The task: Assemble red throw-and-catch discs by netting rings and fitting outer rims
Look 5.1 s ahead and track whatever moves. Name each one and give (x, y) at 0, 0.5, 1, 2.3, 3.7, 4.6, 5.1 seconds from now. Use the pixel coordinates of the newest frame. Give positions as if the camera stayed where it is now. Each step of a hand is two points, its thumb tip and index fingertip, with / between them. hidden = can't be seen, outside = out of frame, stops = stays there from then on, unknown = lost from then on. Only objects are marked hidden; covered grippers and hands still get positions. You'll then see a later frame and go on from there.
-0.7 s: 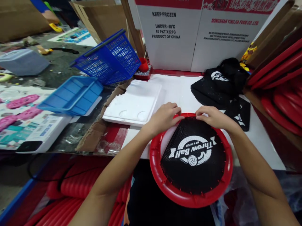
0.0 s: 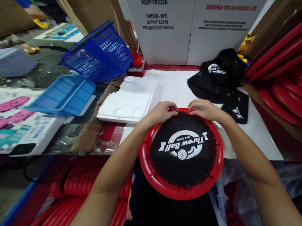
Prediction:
red ring disc with black Throw Ball net: (181, 154) (181, 156) (181, 155) (178, 150) (184, 157) (183, 161) (186, 163)
left hand: (176, 113)/(178, 113) (176, 113)/(177, 115) (174, 114)/(180, 117) (173, 110)/(174, 113) (179, 111)/(182, 114) (173, 117)/(177, 118) (173, 118)/(180, 122)
right hand: (188, 112)/(188, 113) (181, 111)/(182, 113) (183, 112)/(183, 113) (195, 115)/(193, 115) (185, 111)/(183, 115) (183, 115)/(182, 117) (184, 117)/(183, 119)

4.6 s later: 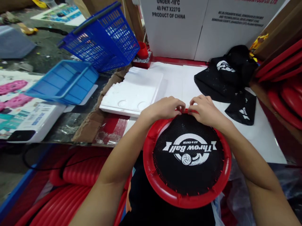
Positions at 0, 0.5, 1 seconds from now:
red ring disc with black Throw Ball net: (187, 158) (190, 160) (197, 130)
left hand: (179, 113)/(183, 115) (179, 114)/(186, 119) (188, 110)/(186, 108)
right hand: (189, 112)/(188, 114) (190, 114)/(188, 116) (213, 105)/(214, 107)

